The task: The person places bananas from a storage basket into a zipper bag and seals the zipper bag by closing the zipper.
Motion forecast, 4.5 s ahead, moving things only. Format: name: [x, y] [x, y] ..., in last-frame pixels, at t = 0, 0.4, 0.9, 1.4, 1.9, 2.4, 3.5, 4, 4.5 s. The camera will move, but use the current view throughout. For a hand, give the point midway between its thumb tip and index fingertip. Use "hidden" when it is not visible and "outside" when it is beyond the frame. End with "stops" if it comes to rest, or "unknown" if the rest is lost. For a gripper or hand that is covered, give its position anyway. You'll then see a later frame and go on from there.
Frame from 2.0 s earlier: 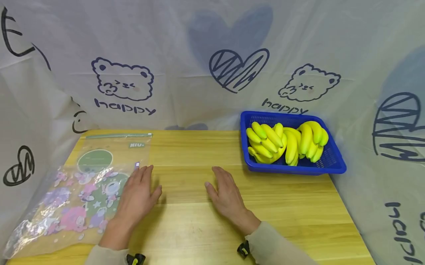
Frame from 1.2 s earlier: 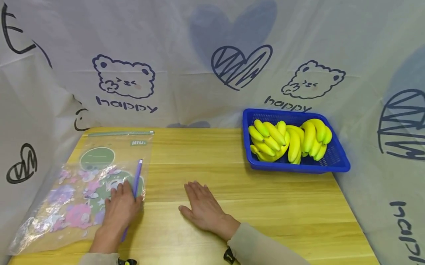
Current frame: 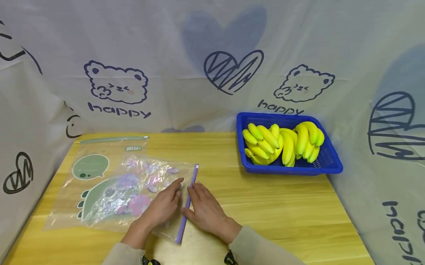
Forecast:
clear zipper bag with purple zipper: [141, 195] [151, 191] [181, 186] [181, 184] [181, 182] [181, 185] [181, 184] [181, 182] [204, 171]
left hand: [181, 182] [172, 187] [180, 193] [181, 195] [194, 193] [216, 185] [215, 183] [213, 179] [194, 162]
right hand: [187, 195] [193, 196] [215, 186] [212, 187] [217, 182] [226, 179] [223, 179] [220, 179] [228, 160]

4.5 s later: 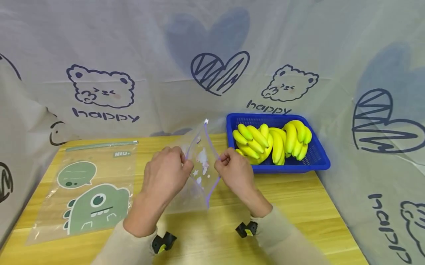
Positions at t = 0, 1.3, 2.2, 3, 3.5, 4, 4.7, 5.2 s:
clear zipper bag with purple zipper: [193, 173] [190, 187] [193, 185] [187, 195] [187, 200] [190, 202] [192, 200] [194, 200]
left hand: [184, 164] [158, 164] [168, 161] [161, 176] [165, 173] [171, 174] [172, 172] [182, 171]
right hand: [218, 161] [220, 159] [223, 158] [218, 166] [217, 164] [219, 163] [224, 164] [232, 145]

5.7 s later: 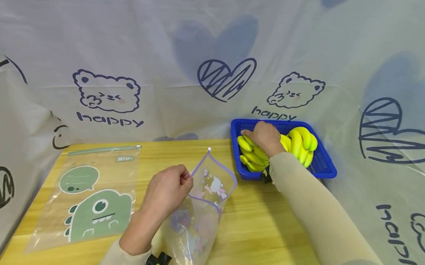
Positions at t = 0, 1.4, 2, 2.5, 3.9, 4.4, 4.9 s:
clear zipper bag with purple zipper: [198, 210] [195, 209] [193, 209] [193, 210] [203, 211] [192, 189] [196, 179]
yellow banana bunch: [252, 146] [253, 145] [256, 147] [255, 143] [242, 171] [233, 202] [237, 188]
left hand: [188, 179] [182, 176] [182, 175] [180, 177] [194, 173] [198, 170] [206, 172]
right hand: [246, 136] [248, 143] [250, 145] [248, 145] [240, 170] [231, 197] [225, 179]

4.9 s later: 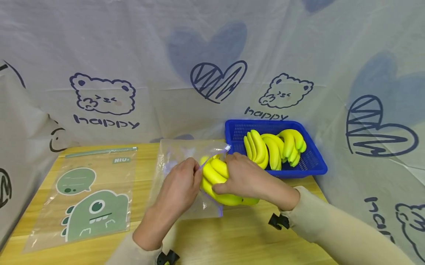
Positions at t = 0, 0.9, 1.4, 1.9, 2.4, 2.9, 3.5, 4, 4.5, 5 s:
clear zipper bag with purple zipper: [189, 177] [192, 179] [194, 171] [203, 174] [203, 188] [201, 188] [201, 183] [203, 180] [203, 185] [201, 191]
yellow banana bunch: [226, 182] [223, 178] [218, 173] [214, 174] [208, 185] [201, 193] [201, 187] [206, 186] [206, 195] [203, 201]
left hand: [199, 170] [198, 173] [202, 183] [209, 177] [194, 180] [182, 180] [178, 174] [172, 168] [171, 167] [166, 170]
right hand: [218, 176] [215, 173] [212, 164] [209, 169] [206, 182] [206, 172] [223, 161] [226, 152] [225, 161] [230, 162]

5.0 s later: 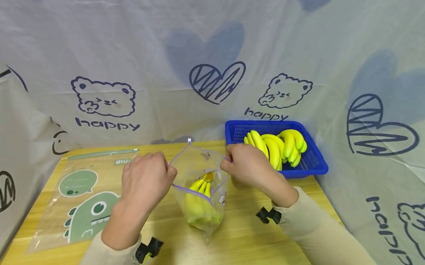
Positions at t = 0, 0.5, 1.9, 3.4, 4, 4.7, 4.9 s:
clear zipper bag with purple zipper: [199, 191] [196, 188] [198, 184] stops
yellow banana bunch: [201, 202] [197, 198] [194, 194] stops
yellow banana bunch: [257, 144] [257, 144] [257, 144] [249, 151] [248, 150] [250, 147] [252, 145]
left hand: [165, 171] [164, 169] [172, 167] stops
right hand: [229, 162] [226, 162] [235, 151] [247, 149] [244, 155] [248, 146] [249, 143]

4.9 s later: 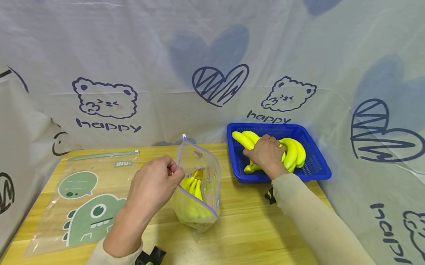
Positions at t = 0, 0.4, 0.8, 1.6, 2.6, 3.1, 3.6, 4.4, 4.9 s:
clear zipper bag with purple zipper: [197, 186] [197, 186] [198, 186] [206, 188] [211, 194] [211, 192] [206, 188] [204, 190] [207, 191]
yellow banana bunch: [194, 197] [193, 197] [194, 197] [198, 201] [203, 211] [205, 211] [201, 207] [199, 209] [197, 212]
yellow banana bunch: [256, 149] [256, 146] [253, 145] [244, 145] [227, 172] [217, 167] [212, 173] [207, 183] [209, 186]
left hand: [176, 171] [175, 171] [176, 170] [189, 169] [202, 172] [204, 180] [198, 167] [181, 172] [178, 171]
right hand: [251, 146] [253, 144] [251, 143] [245, 143] [219, 163] [216, 158] [209, 167] [213, 169] [236, 169]

